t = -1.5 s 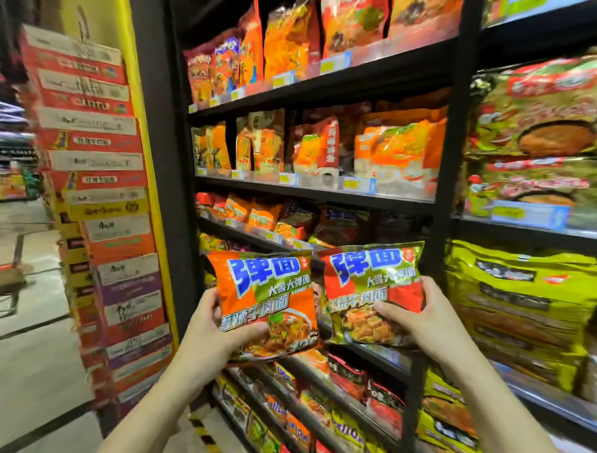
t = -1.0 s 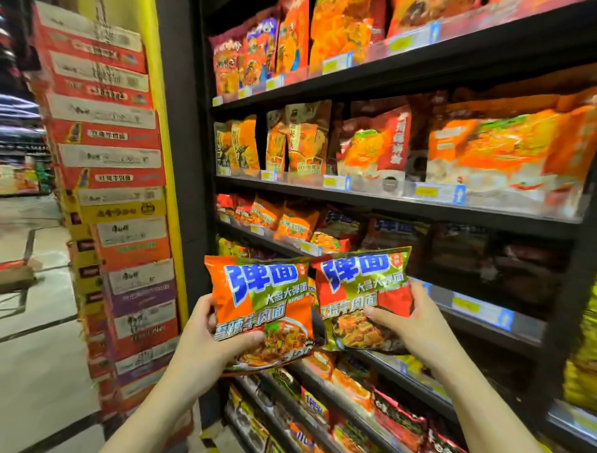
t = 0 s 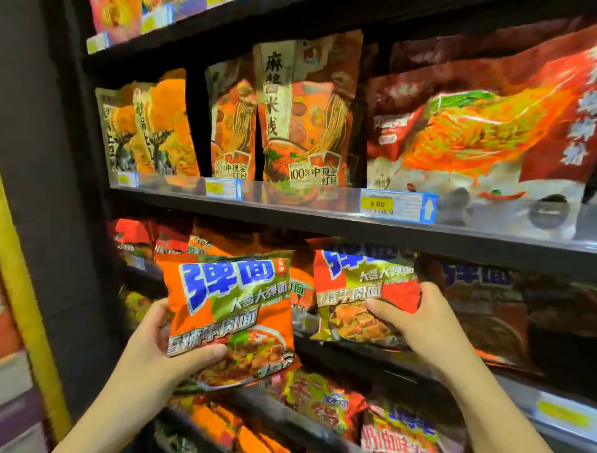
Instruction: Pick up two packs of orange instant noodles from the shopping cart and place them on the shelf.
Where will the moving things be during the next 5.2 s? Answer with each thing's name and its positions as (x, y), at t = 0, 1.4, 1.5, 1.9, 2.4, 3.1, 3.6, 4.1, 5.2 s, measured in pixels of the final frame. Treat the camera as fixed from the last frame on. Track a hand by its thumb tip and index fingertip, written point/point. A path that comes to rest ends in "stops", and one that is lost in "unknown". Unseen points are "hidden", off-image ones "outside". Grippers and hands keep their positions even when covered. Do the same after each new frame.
orange instant noodle pack: (230, 319) (286, 299) (315, 313) (486, 355) (575, 339) (506, 319) (482, 312) (482, 312) hidden
red and green instant noodle pack: (366, 293) (350, 287) (350, 287) (350, 287) (350, 287) (350, 287) (350, 287) (350, 287) hidden
left hand: (234, 353)/(204, 306) (305, 352)/(306, 295) (329, 361)/(330, 303) (464, 392)/(427, 319) (515, 346)/(451, 309) (469, 337)/(444, 312) (448, 321)/(423, 319) (518, 395)/(520, 332) unknown
right hand: (366, 303)/(386, 298) (419, 347)/(481, 302) (447, 366)/(516, 317) outside outside outside outside outside unknown

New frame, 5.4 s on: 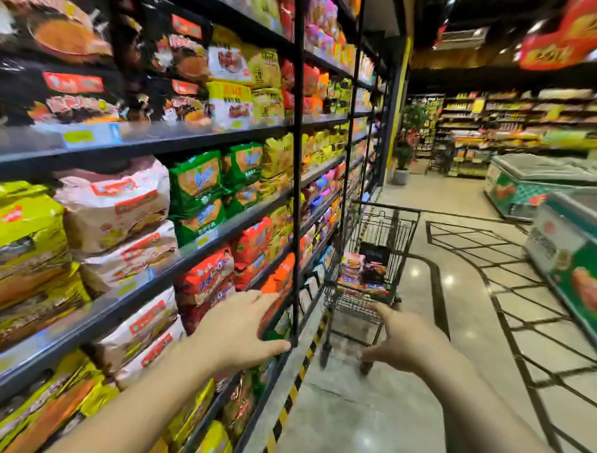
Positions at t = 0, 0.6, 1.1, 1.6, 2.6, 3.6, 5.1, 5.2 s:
orange instant noodle pack: (348, 283) (348, 283) (348, 283) (348, 283) (348, 283) (349, 282) (361, 204) (360, 196)
red and green instant noodle pack: (375, 289) (375, 289) (375, 289) (375, 289) (375, 289) (372, 289) (381, 210) (382, 200)
left hand: (294, 343)/(280, 289) (324, 249)/(322, 227) (348, 224)/(346, 209) (365, 217)/(360, 209) (357, 266)/(350, 265) (352, 285)/(343, 279) (361, 206)/(356, 201) (360, 196)/(354, 193)
right hand: (351, 356)/(368, 300) (355, 257)/(371, 234) (368, 233)/(381, 220) (382, 220)/(390, 212) (373, 268)/(382, 268) (368, 281)/(377, 294) (381, 208)/(388, 208) (383, 198)/(390, 197)

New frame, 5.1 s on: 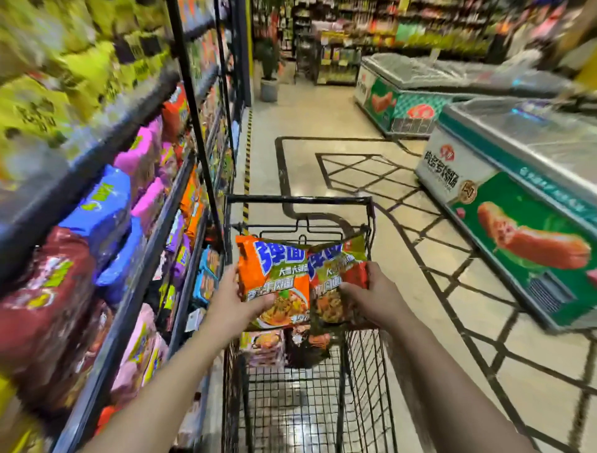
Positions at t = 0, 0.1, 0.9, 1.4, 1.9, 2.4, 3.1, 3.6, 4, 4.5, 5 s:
orange instant noodle pack: (274, 282) (270, 265) (285, 170) hidden hidden hidden hidden hidden hidden hidden hidden
red and green instant noodle pack: (338, 283) (345, 264) (476, 156) (566, 321) hidden hidden hidden hidden hidden hidden hidden
left hand: (281, 298)/(254, 266) (273, 283)/(243, 247) (313, 211)/(187, 123) unknown
right hand: (341, 282)/(354, 265) (350, 264)/(364, 245) (528, 142)/(512, 111) outside/(587, 175) unknown

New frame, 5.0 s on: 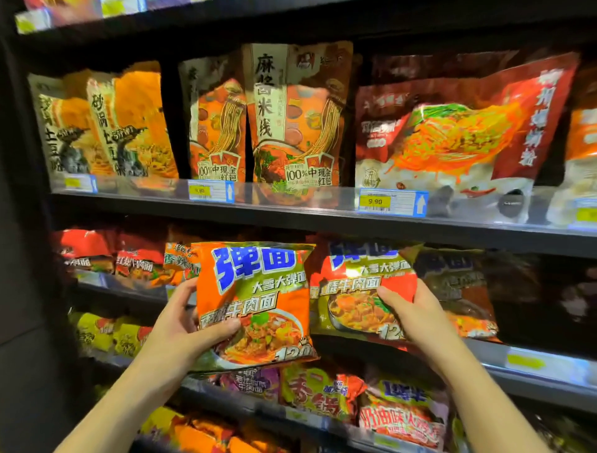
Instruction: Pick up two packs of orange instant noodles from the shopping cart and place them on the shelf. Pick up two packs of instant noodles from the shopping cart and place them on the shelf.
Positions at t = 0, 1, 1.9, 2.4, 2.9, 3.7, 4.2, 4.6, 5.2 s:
orange instant noodle pack: (254, 305) (255, 292) (247, 296) (253, 300) (310, 313) (465, 295) (463, 292) (470, 302) (479, 305)
red and green instant noodle pack: (364, 290) (355, 276) (341, 272) (346, 274) (357, 277) stops
left hand: (236, 324)/(220, 281) (243, 308)/(236, 274) (234, 312)/(224, 274) (235, 326)/(237, 278) (297, 333)/(286, 287) (456, 305)/(419, 286) (447, 302)/(427, 300) (453, 327)/(427, 311) (536, 419)/(498, 333)
right hand: (379, 284)/(386, 276) (366, 275)/(391, 266) (321, 303)/(354, 268) (339, 296)/(347, 271) (374, 318)/(375, 279) (566, 366)/(555, 307) (579, 372)/(566, 309) (596, 380)/(583, 315) outside

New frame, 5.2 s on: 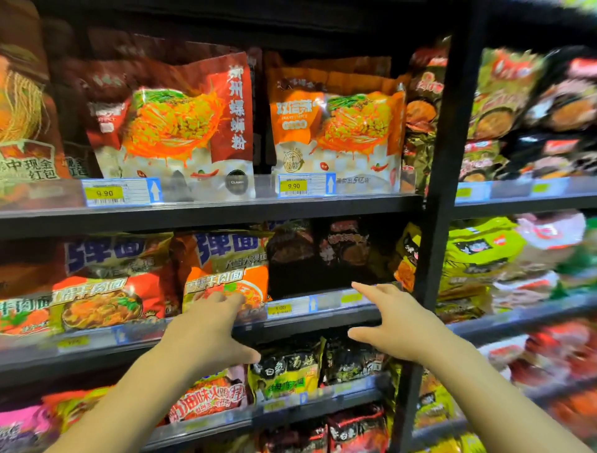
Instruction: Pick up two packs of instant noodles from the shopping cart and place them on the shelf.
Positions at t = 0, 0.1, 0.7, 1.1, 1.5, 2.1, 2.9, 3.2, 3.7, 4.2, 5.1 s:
left hand: (265, 354)/(251, 294) (276, 358)/(265, 294) (477, 421)/(456, 324) outside outside outside outside outside outside outside outside
right hand: (346, 328)/(352, 274) (360, 338)/(369, 282) (594, 435)/outside outside outside outside outside outside outside outside outside

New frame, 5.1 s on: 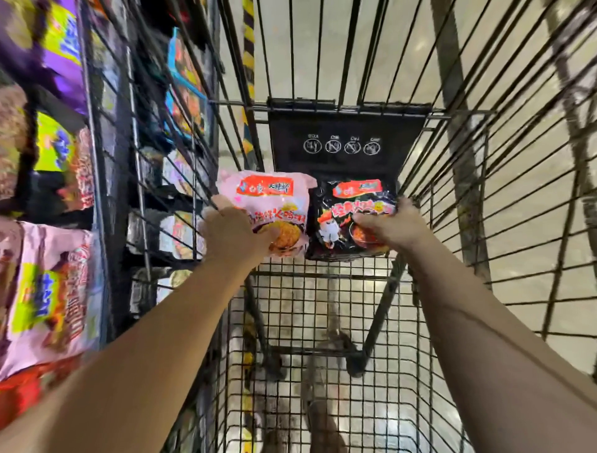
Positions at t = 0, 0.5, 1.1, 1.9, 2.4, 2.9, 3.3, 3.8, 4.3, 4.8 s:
black instant noodle pack: (354, 215) (360, 225) (433, 211) hidden hidden hidden hidden hidden hidden hidden
left hand: (279, 225)/(223, 212) (301, 243)/(256, 224) (287, 242)/(223, 175) unknown
right hand: (351, 217)/(381, 209) (355, 226)/(394, 219) (432, 218)/(472, 178) unknown

